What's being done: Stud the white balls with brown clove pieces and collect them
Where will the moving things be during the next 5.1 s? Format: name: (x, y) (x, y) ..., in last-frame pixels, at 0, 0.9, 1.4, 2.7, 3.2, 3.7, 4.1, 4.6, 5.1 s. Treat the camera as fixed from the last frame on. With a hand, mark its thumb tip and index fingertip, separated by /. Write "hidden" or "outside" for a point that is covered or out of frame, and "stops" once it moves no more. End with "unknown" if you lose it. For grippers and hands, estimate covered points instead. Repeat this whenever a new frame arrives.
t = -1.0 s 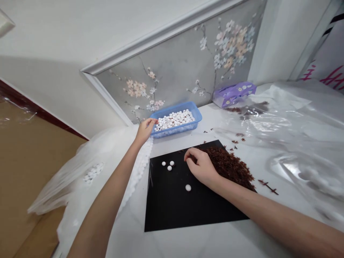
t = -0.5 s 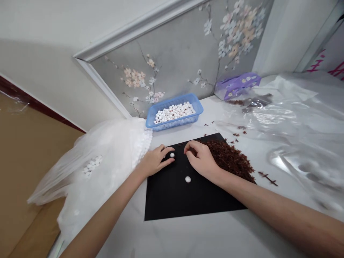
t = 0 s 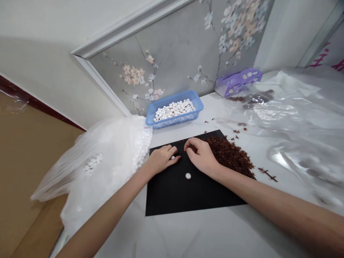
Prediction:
handful of white balls: hidden hidden hidden (111, 157) (106, 156) (87, 160) (86, 155) (154, 147) (172, 161)
left hand: (179, 157)/(175, 155) (189, 170)/(185, 170) (162, 108)/(158, 103) (119, 157)/(117, 154) (114, 157)/(112, 153) (93, 160)/(96, 158) (93, 155)/(96, 152) (159, 149)/(163, 145) (181, 163)/(181, 157)

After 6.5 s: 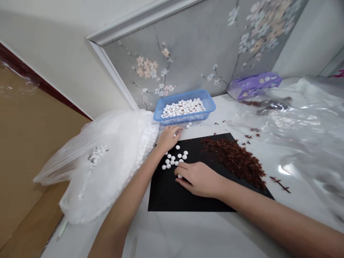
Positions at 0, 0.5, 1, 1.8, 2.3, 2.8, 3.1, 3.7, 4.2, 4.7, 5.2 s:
white ball: hidden hidden hidden (183, 174) (180, 169) (178, 168) (177, 167) (177, 168) (163, 159) (160, 156) (159, 158)
left hand: (181, 132)/(184, 130) (179, 130)/(180, 133) (158, 157)/(159, 170) (186, 176)/(184, 170) (182, 172)/(178, 171) (179, 169)/(178, 170) (179, 168)/(177, 171) (178, 169)/(177, 170) (161, 160)/(164, 160) (157, 157)/(161, 154) (161, 159)/(162, 159)
right hand: (178, 178)/(178, 178) (181, 171)/(178, 166) (194, 159)/(189, 158) (196, 162)/(189, 163) (188, 168)/(194, 170) (185, 173)/(194, 176) (184, 172)/(195, 177) (182, 173)/(195, 176) (204, 151)/(202, 147) (199, 151)/(195, 147) (195, 161)/(188, 154)

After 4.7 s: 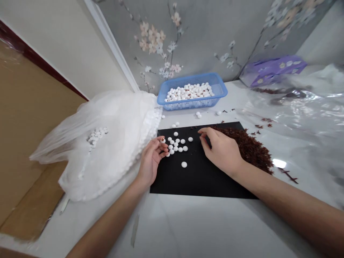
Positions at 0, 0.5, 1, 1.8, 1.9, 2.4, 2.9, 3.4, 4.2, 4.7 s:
white ball: hidden (167, 154) (168, 153) (187, 156) (185, 156) (186, 155) (186, 155) (183, 152) (173, 152) (174, 148)
left hand: (159, 141)/(164, 138) (163, 144)/(163, 144) (167, 153)/(164, 154) (187, 159)/(185, 154) (187, 158)/(187, 156) (186, 157)/(186, 156) (186, 157)/(186, 156) (183, 153)/(183, 154) (172, 150)/(171, 152) (174, 151)/(176, 148)
right hand: (204, 137)/(200, 133) (199, 148)/(193, 140) (198, 146)/(190, 142) (195, 150)/(195, 147) (195, 152)/(194, 149) (193, 155)/(193, 150) (194, 156)/(195, 157) (192, 156)/(191, 154) (162, 121)/(162, 117) (178, 143)/(177, 145)

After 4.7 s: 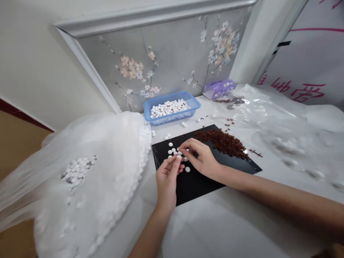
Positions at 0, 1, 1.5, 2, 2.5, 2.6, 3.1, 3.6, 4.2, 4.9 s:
right hand: (182, 151)/(181, 152) (186, 153)/(186, 156) (186, 154)/(186, 156) (186, 159)/(186, 154) (184, 160)/(184, 155) (185, 159)/(183, 155) (184, 158)/(182, 157) (184, 159)/(184, 154) (185, 159)/(182, 157) (185, 161)/(185, 159)

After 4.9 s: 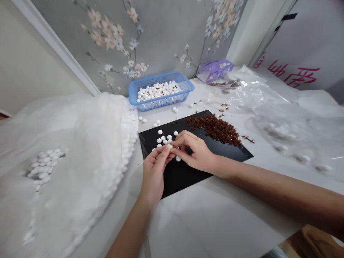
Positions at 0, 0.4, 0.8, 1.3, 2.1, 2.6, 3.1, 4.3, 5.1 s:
white ball: (169, 146) (169, 147) (172, 147) (170, 147) (167, 149) (153, 147) (165, 150) (149, 146) (158, 150)
left hand: (169, 147)/(173, 147) (171, 148)/(174, 149) (170, 148)/(172, 144) (171, 150)/(170, 146) (170, 150)/(170, 141) (159, 148)/(154, 146) (168, 153)/(162, 147) (153, 146)/(150, 144) (162, 152)/(161, 148)
right hand: (173, 151)/(173, 150) (174, 153)/(177, 154) (174, 152)/(174, 143) (176, 152)/(175, 151) (187, 128)/(190, 130) (192, 119)/(196, 124) (180, 139)/(178, 139) (195, 122)/(191, 122) (194, 129)/(191, 128)

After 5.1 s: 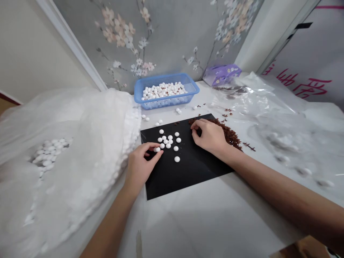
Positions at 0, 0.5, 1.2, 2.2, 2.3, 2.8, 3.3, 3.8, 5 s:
white ball: (177, 159) (177, 159) (177, 159) (177, 159) (177, 159) (177, 159) (177, 156) (173, 155) (171, 154)
left hand: (161, 151)/(161, 147) (162, 152)/(162, 149) (157, 153)/(156, 144) (159, 152)/(157, 143) (159, 151)/(159, 146) (170, 157)/(172, 152) (175, 161)/(178, 156) (176, 159)/(173, 152) (173, 159)/(172, 155)
right hand: (195, 131)/(192, 130) (192, 128)/(187, 127) (189, 129)/(184, 128) (185, 134)/(182, 135) (185, 133)/(183, 134) (187, 134)/(183, 136) (186, 134)/(185, 133) (178, 149)/(175, 149) (175, 159)/(170, 155)

